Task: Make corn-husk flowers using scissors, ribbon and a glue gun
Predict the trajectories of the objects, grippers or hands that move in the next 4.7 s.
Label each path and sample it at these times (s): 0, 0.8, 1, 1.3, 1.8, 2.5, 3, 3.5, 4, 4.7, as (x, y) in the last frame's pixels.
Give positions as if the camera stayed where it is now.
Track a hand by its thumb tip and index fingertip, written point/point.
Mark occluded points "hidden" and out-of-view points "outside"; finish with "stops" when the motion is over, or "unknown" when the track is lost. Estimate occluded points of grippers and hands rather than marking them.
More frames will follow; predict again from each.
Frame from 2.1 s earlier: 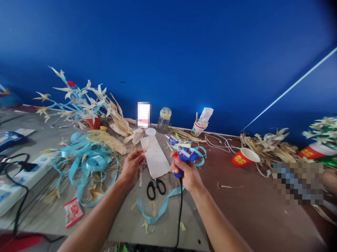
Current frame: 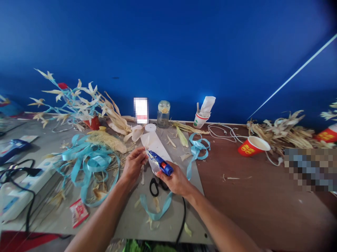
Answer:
blue hot glue gun: (160, 163) (160, 164) (162, 161) (160, 164) (162, 164) (161, 164) (162, 162) (170, 156) (161, 160) (158, 168)
right hand: (157, 172)/(161, 172) (158, 171)/(162, 172) (158, 170)/(162, 171) (157, 172)/(161, 173) (159, 171)/(163, 172) (158, 171)/(163, 173) (158, 171)/(163, 173) (165, 165)/(167, 162) (163, 169)/(164, 159) (161, 179)/(162, 167)

